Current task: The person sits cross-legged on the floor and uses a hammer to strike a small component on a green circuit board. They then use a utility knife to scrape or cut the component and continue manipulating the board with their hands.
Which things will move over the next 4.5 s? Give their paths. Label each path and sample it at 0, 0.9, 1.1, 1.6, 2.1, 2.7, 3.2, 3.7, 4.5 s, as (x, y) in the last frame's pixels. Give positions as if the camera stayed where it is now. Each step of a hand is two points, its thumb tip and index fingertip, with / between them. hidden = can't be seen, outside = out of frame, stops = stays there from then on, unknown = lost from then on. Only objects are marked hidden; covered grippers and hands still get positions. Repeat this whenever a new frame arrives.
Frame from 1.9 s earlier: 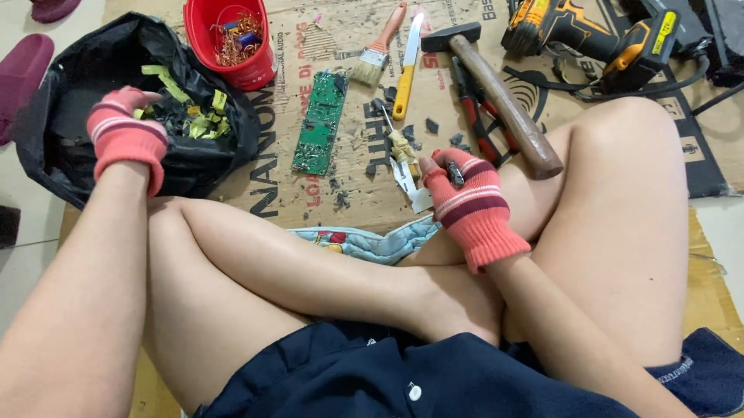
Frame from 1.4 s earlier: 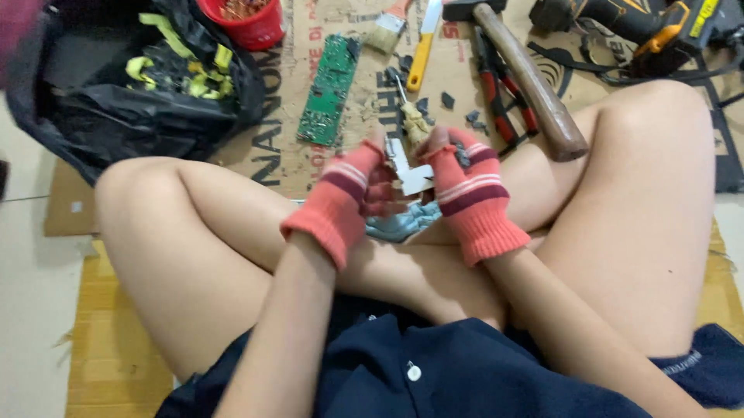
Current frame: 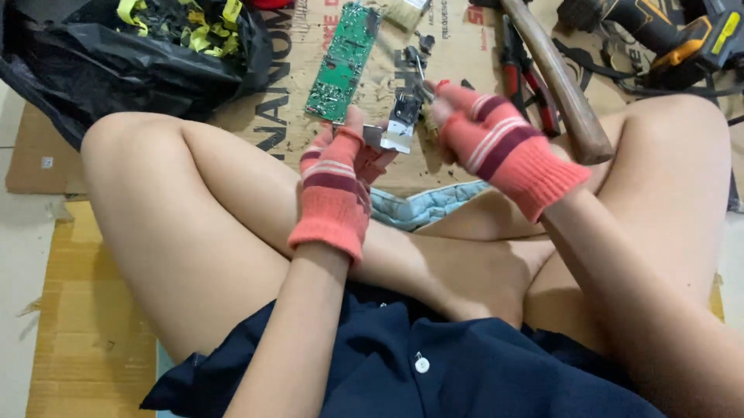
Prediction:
L-shaped metal heat sink with black component: (393, 131) (378, 118) (382, 122) (370, 130) (375, 141) (367, 134) (367, 127) (364, 126) (358, 114)
yellow-handled knife: hidden (427, 130) (425, 127) (395, 142) (402, 139) (398, 139) (386, 136) (387, 132) (368, 112)
left hand: (352, 109)/(358, 116) (393, 118)/(395, 88) (387, 112)/(384, 95) (369, 135)/(345, 124) (373, 133)/(358, 122) (372, 106)/(369, 107) (361, 124)/(350, 127) (368, 138)/(370, 139) (360, 129)/(363, 141)
right hand: (434, 100)/(431, 116) (433, 103)/(442, 162) (428, 109)/(408, 115) (410, 149)/(401, 112) (412, 151)/(401, 107) (415, 157)/(413, 122) (400, 148)/(395, 89) (398, 148)/(398, 96) (385, 151)/(385, 118)

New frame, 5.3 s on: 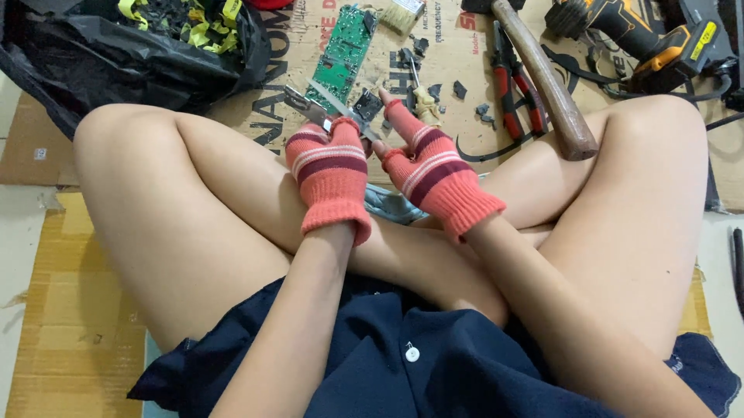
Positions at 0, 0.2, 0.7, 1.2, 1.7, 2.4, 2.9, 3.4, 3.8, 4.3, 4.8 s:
L-shaped metal heat sink with black component: (331, 117) (325, 118) (336, 111) (338, 118) (353, 112) (365, 106) (384, 140) (384, 142) (385, 141) stops
yellow-handled knife: (367, 130) (360, 120) (363, 115) (439, 99) (380, 123) (508, 83) (480, 82) stops
screwdriver with beige wrapped handle: (423, 99) (423, 99) (423, 99) (423, 99) (423, 99) (423, 99) (441, 125) (436, 121) (422, 107) (430, 94) (438, 83)
left hand: (344, 127)/(346, 135) (342, 125)/(345, 135) (344, 123)/(347, 133) (347, 130)/(353, 139) (352, 140)/(355, 151) (362, 105)/(365, 119) (361, 104)/(362, 118) (364, 105)/(365, 119) (371, 108)/(372, 124) (374, 106)/(377, 123) (384, 116)/(386, 133)
right hand: (380, 146)/(377, 103) (382, 151)/(368, 113) (391, 149)/(376, 120) (438, 105)/(440, 88) (397, 138)/(388, 95) (445, 93)/(464, 80) (434, 159)/(433, 142) (441, 157)/(433, 143) (414, 153)/(413, 151) (409, 154)/(423, 153) (428, 140)/(423, 135)

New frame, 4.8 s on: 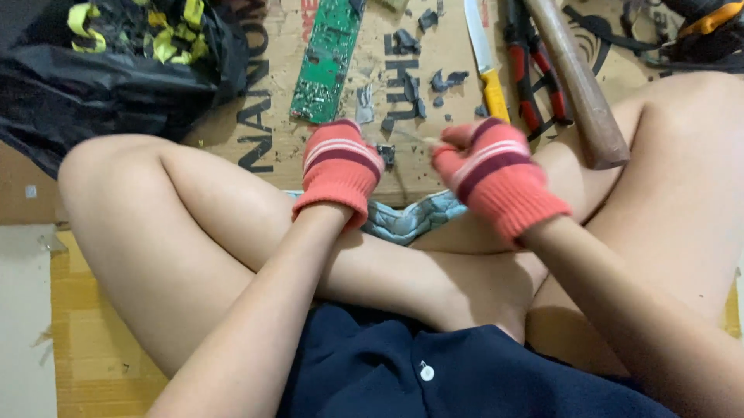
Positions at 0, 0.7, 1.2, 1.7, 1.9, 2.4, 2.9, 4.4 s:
L-shaped metal heat sink with black component: (382, 152) (354, 131) (360, 132) (354, 130) (368, 131) (416, 143) (399, 173) (380, 163)
screwdriver with beige wrapped handle: (430, 142) (420, 184) (413, 179) (404, 158) (433, 143) (483, 121) (447, 156) hidden
left hand: (378, 132)/(382, 149) (405, 155)/(408, 172) (406, 156)/(409, 174) (403, 146)/(408, 166) (404, 148)/(408, 168) (421, 149)/(403, 177) (403, 177)/(400, 192) (401, 190)/(392, 192)
right hand: (427, 163)/(423, 152) (424, 191)/(429, 178) (417, 189)/(423, 186) (429, 152)/(431, 160) (441, 132)/(441, 142) (491, 117)/(472, 119) (435, 174)/(435, 151) (430, 166)/(429, 147)

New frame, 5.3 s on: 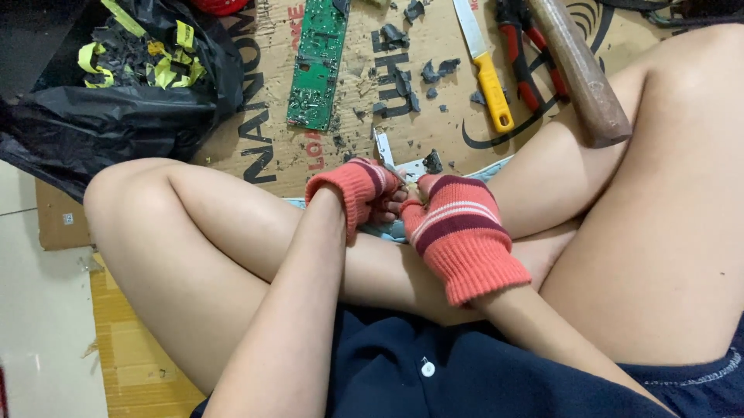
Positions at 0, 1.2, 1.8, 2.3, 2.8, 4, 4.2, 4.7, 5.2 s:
L-shaped metal heat sink with black component: (399, 166) (387, 128) (384, 118) (390, 91) (419, 108) (354, 134) (354, 134) (351, 154) (330, 139)
yellow-handled knife: (481, 57) (481, 57) (481, 57) (468, 47) (478, 49) (363, 152) (364, 157) (360, 133) (410, 81)
screwdriver with beige wrapped handle: (410, 188) (447, 158) (417, 212) (410, 214) stops
left hand: (407, 143)/(398, 193) (406, 221)/(413, 176) (408, 156)/(401, 132) (364, 120)/(360, 106) (407, 126)/(398, 110) (305, 134)/(344, 152) (297, 137)/(346, 155) (293, 142)/(341, 166) (274, 142)/(331, 158)
right hand: (428, 192)/(428, 174) (463, 151)/(458, 138) (442, 179)/(441, 159) (457, 62)/(466, 61) (439, 72)/(440, 81) (376, 167)/(371, 118) (373, 174)/(366, 103) (370, 150)/(372, 101) (384, 111)/(390, 60)

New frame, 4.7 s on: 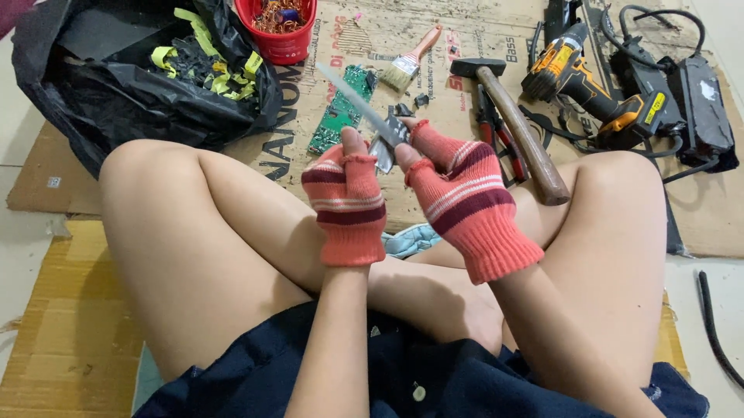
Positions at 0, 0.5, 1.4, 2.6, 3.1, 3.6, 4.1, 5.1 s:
L-shaped metal heat sink with black component: (385, 149) (371, 136) (379, 140) (397, 140) (380, 135) (387, 136) (391, 138) (392, 125)
yellow-handled knife: (393, 138) (435, 111) (398, 125) (402, 140) (425, 119) (407, 106) (402, 133) (394, 136)
left hand: (349, 125)/(370, 161) (334, 123)/(363, 155) (344, 126)/(369, 161) (399, 164)/(384, 155) (384, 153)/(370, 141) (394, 154)/(378, 142) (392, 160)/(378, 145) (350, 98)/(393, 124)
right hand: (400, 148)/(404, 121) (417, 122)/(421, 99) (390, 140)/(389, 118) (410, 150)/(407, 120) (426, 124)/(419, 103) (411, 125)/(403, 93) (414, 151)/(399, 121) (403, 150)/(411, 111)

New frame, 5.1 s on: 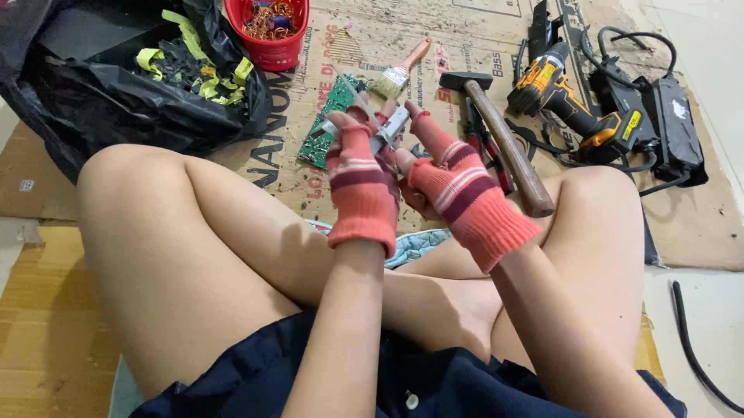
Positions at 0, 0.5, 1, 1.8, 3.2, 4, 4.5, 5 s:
L-shaped metal heat sink with black component: (384, 130) (373, 125) (369, 129) (366, 133) (365, 146) (371, 167) (417, 148) (379, 127)
yellow-handled knife: (385, 142) (375, 137) (371, 139) (374, 136) (383, 126) (399, 160) (461, 143) (442, 99)
left hand: (343, 103)/(384, 130) (343, 105)/(370, 123) (354, 111)/(366, 121) (347, 112)/(343, 114) (323, 100)/(350, 111) (329, 136)/(366, 146) (435, 184)/(403, 108) (364, 132)/(381, 134)
right hand: (394, 155)/(401, 117) (375, 149)/(384, 106) (380, 153)/(385, 110) (387, 154)/(381, 120) (392, 143)/(388, 118) (414, 182)/(387, 167) (471, 141)/(460, 152) (439, 101)/(435, 90)

